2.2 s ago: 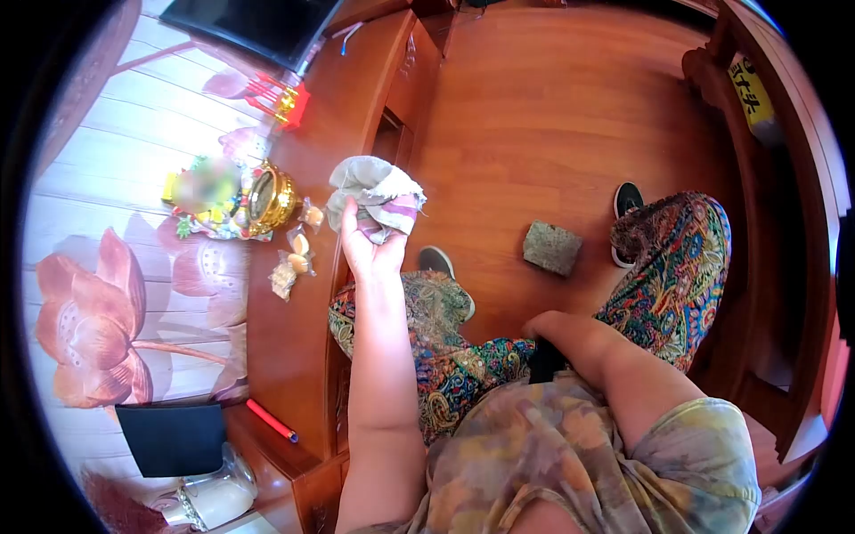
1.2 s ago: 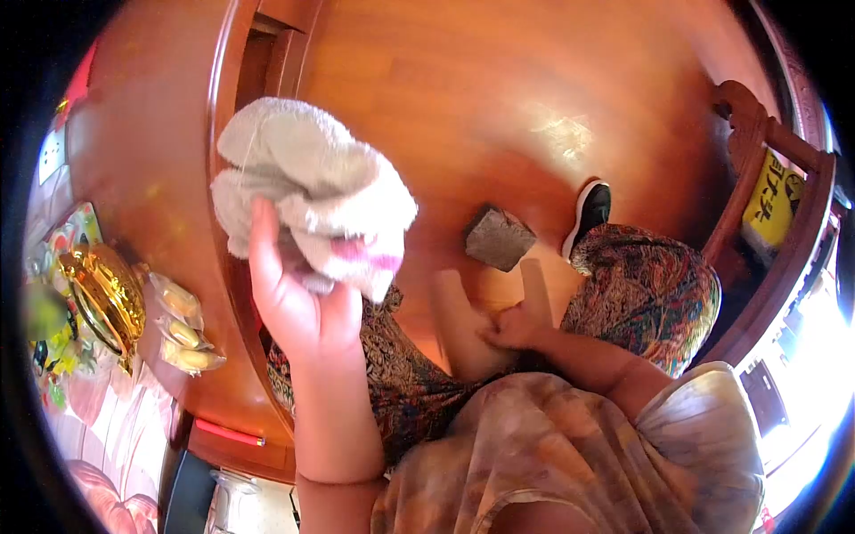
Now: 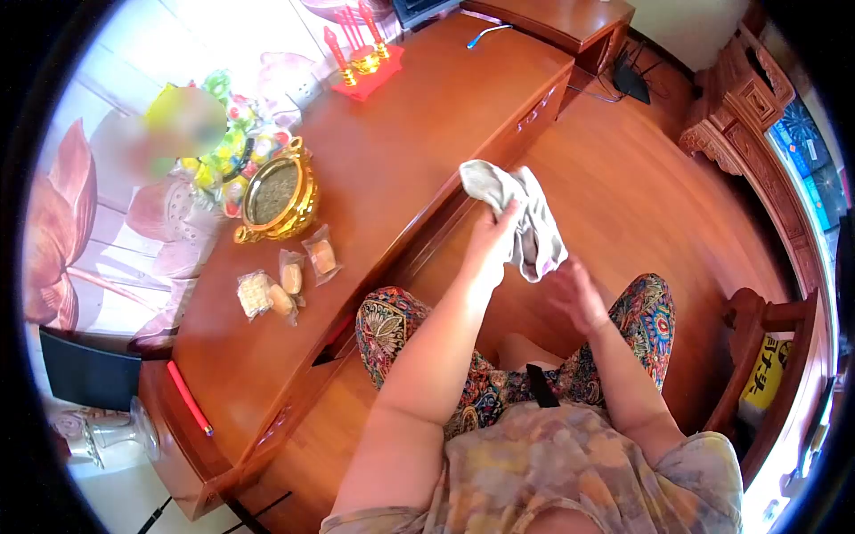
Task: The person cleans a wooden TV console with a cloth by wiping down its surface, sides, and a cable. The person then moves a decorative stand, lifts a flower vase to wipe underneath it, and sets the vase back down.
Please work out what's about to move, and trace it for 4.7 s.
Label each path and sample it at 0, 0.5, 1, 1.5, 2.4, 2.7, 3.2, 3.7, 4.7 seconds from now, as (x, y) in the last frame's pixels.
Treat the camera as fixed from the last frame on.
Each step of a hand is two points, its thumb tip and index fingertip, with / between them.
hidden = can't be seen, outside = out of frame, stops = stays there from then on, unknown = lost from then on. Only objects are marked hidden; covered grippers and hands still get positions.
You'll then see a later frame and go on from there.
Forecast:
white cloth with pink stripes: (521, 216) (502, 259) (487, 243) (453, 258) (503, 132) (450, 147) (455, 111) (408, 106) (452, 91)
left hand: (517, 199)/(520, 196) (494, 222)/(507, 220) (442, 219)/(440, 215) (395, 212)/(376, 194) (401, 198)/(390, 175) (396, 197)/(383, 177) (396, 199)/(380, 179) stops
right hand: (575, 264)/(566, 257) (556, 247)/(522, 237) (503, 225)/(479, 227) (458, 251)/(439, 256) (497, 134)/(501, 143) (433, 174)/(432, 153) (445, 128)/(446, 107) (398, 118)/(392, 105) (439, 101)/(442, 84)

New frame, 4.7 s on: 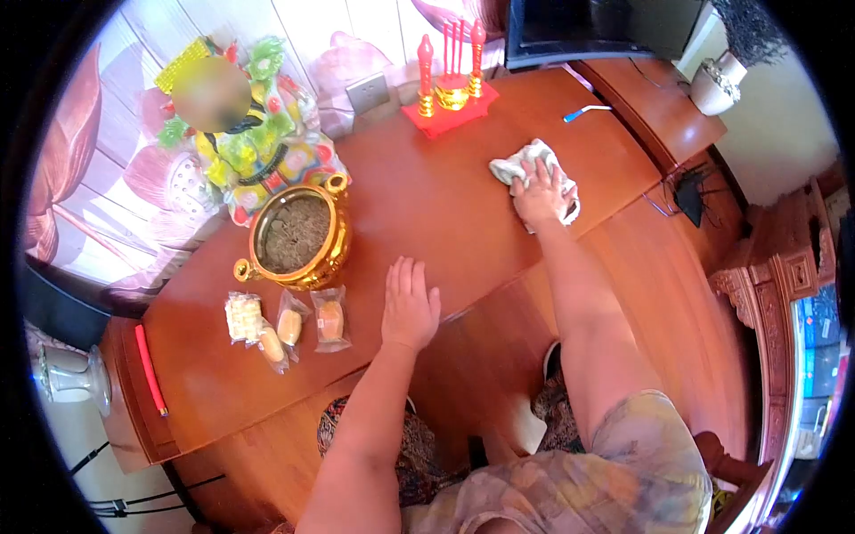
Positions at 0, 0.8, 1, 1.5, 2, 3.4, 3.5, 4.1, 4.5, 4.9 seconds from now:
white cloth with pink stripes: (537, 180) (514, 233) (559, 203) (579, 198) (565, 193) stops
small wooden stool: (497, 441) (497, 441) (497, 441) (497, 441) (487, 452) (513, 448) (522, 441) (550, 427) (542, 401) (531, 369)
left hand: (432, 292)/(418, 263) (417, 288)/(404, 260) (420, 289)/(406, 260) (423, 287)/(409, 262) (428, 284)/(413, 264) (432, 289)/(417, 255) (434, 286)/(420, 254) (426, 284)/(413, 253) (414, 288)/(409, 251) (416, 290)/(403, 256)
right hand: (516, 182)/(526, 161) (503, 243)/(502, 213) (549, 205)/(551, 181) (552, 213)/(565, 186) (469, 460)/(472, 451) (485, 480)/(481, 482) (506, 476)/(502, 479) (564, 410)/(555, 414) (538, 397)/(538, 396) (529, 358)/(526, 353)

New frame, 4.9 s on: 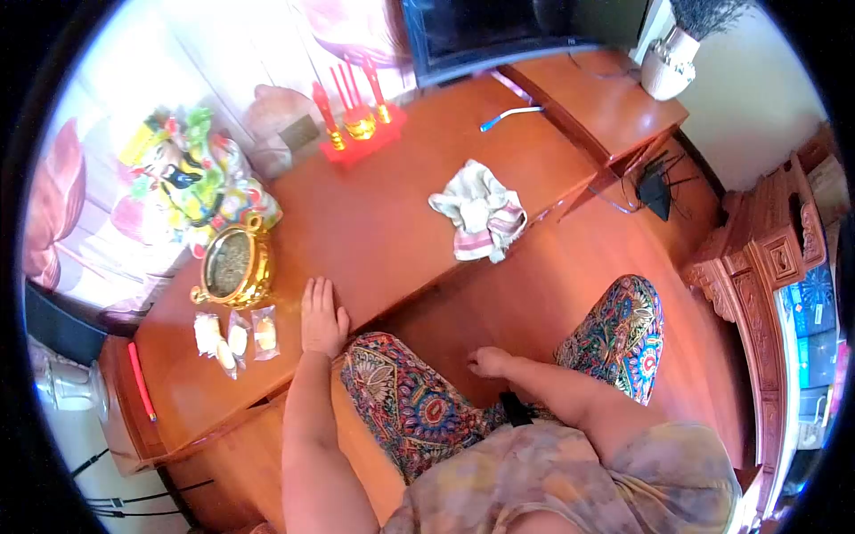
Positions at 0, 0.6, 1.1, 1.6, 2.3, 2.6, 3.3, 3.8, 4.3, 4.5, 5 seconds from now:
white cloth with pink stripes: (480, 212) (480, 212) (480, 212) (478, 201) (476, 196) (475, 197) (475, 196) (474, 198) (479, 198) (451, 151) (303, 172)
red and gold candle stand: (361, 131) (361, 131) (361, 131) (361, 131) (359, 121) (358, 117) (333, 229) (333, 240) stops
left hand: (340, 311)/(327, 281) (343, 303)/(325, 276) (340, 305)/(321, 276) (337, 213)/(318, 209) (346, 161)/(327, 130) (351, 156)/(330, 131) (333, 279)/(306, 253) (332, 290)/(304, 250) (338, 293)/(280, 266) stops
right hand: (470, 370)/(469, 364) (477, 289)/(468, 267) (521, 234)/(513, 204) (460, 236)/(455, 193) (451, 235)/(449, 197) (451, 239)/(449, 198) (453, 238)/(448, 198) (456, 232)/(444, 198) (467, 192)/(457, 172) (443, 130)/(435, 116) (299, 186)/(282, 167)

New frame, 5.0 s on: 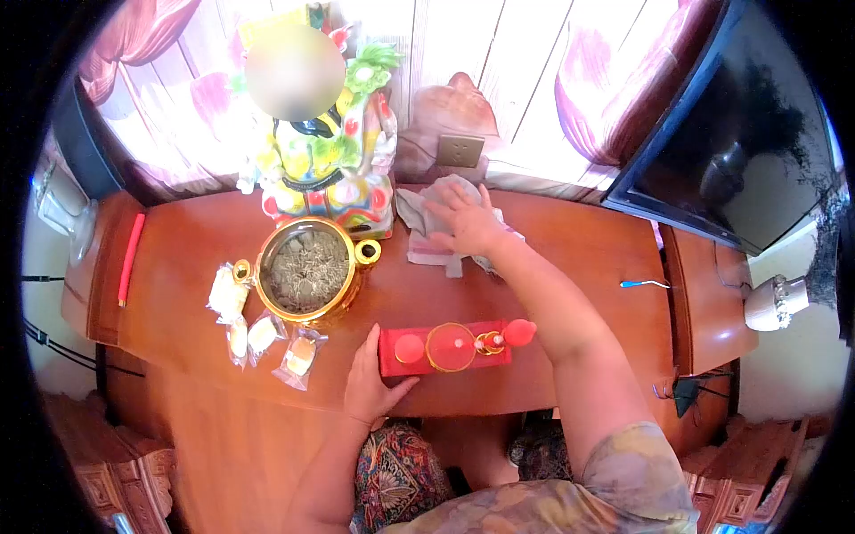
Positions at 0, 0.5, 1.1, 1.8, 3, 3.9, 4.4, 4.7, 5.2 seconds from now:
white cloth with pink stripes: (448, 224) (448, 209) (445, 216) (540, 230) (567, 237) (597, 293) (535, 296) (613, 348) (615, 349)
left hand: (414, 379)/(373, 324) (418, 382)/(372, 329) (418, 384)/(371, 333) (416, 385)/(372, 333) (415, 379)/(376, 327) (418, 377)/(391, 340) (412, 376)/(374, 330) (412, 376)/(373, 329) (415, 379)/(384, 317)
right hand: (435, 238)/(430, 202) (420, 203)/(417, 181) (412, 227)/(405, 202) (517, 221)/(523, 199) (547, 218)/(562, 202) (575, 279)/(587, 258) (505, 304)/(502, 276) (589, 346)/(596, 323) (593, 346)/(601, 322)

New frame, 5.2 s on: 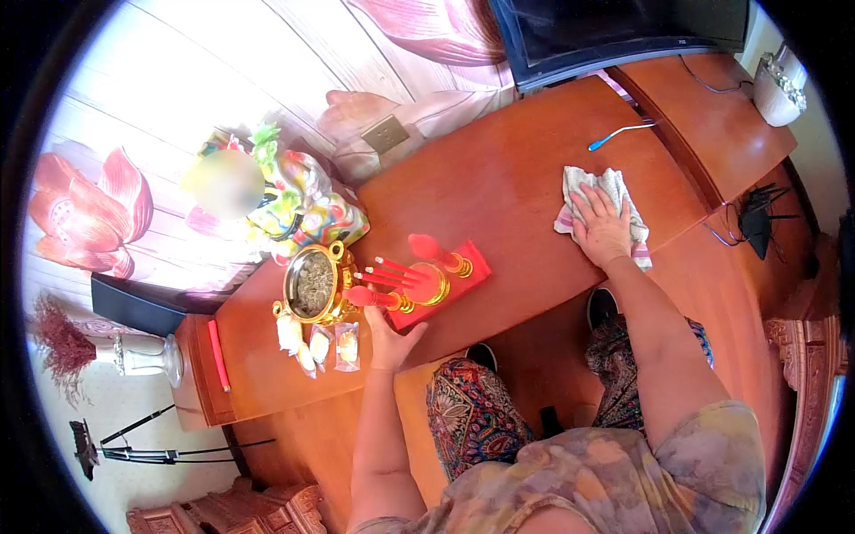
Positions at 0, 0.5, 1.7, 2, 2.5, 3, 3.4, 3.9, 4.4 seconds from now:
white cloth with pink stripes: (603, 214) (603, 213) (607, 207) (609, 210) (621, 216) (620, 201) (599, 123) (595, 116) (600, 99)
red and gold candle stand: (429, 284) (434, 256) (433, 145) stops
white cable with blue plug: (619, 131) (619, 131) (619, 131) (619, 131) (626, 128) (642, 132) (621, 115) (595, 119) (593, 121)
left hand: (423, 324)/(372, 288) (430, 303)/(407, 269) (419, 188)/(391, 172) (509, 174)/(509, 166) (612, 159)/(606, 141) (636, 166)/(634, 149) (619, 146)/(614, 127) (592, 158)/(587, 135) (593, 170)/(582, 140)
right hand: (580, 221)/(576, 195) (579, 221)/(576, 195) (580, 220)/(577, 194) (581, 221)/(579, 195) (580, 222)/(581, 194) (573, 202)/(572, 177) (575, 125)/(575, 108) (571, 116)/(571, 97) (576, 91)/(577, 80)

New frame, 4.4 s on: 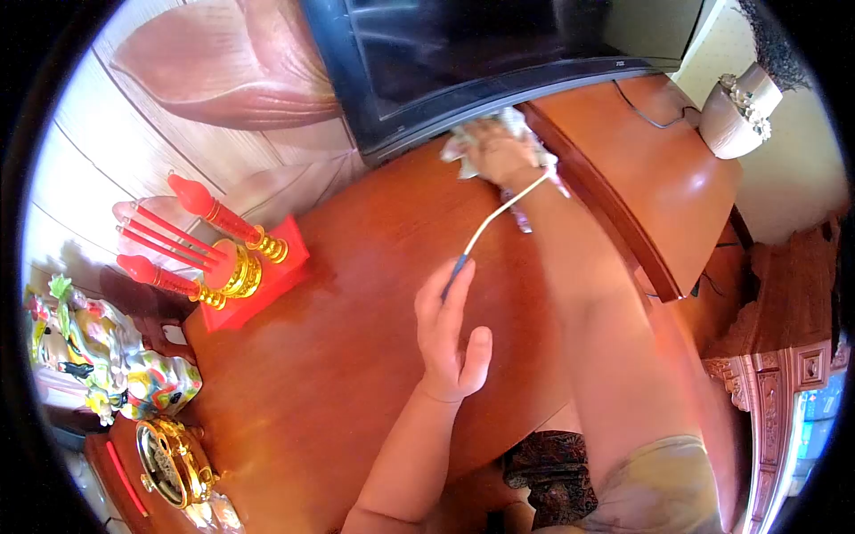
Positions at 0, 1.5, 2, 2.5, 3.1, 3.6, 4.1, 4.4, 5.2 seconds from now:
white cloth with pink stripes: (500, 154) (491, 156) (445, 169) (516, 198) (552, 225) (610, 279) (624, 303) (626, 302) (533, 425)
white cable with blue plug: (489, 220) (492, 217) (484, 218) (473, 204) (472, 194) (505, 210) (493, 185) (509, 212) (547, 240)
left hand: (488, 324)/(466, 267) (497, 321)/(473, 256) (492, 315)/(467, 257) (483, 302)/(455, 246) (482, 298)/(450, 242) (480, 295)/(451, 243) (450, 278)/(444, 250) (461, 311)/(447, 280) (422, 439)/(403, 411)
right hand: (463, 145)/(464, 126) (454, 146)/(478, 125) (400, 178)/(396, 151) (477, 186)/(490, 156) (517, 219)/(523, 185) (581, 279)/(588, 241) (597, 306)/(603, 269) (601, 302)/(604, 266) (502, 454)/(494, 418)

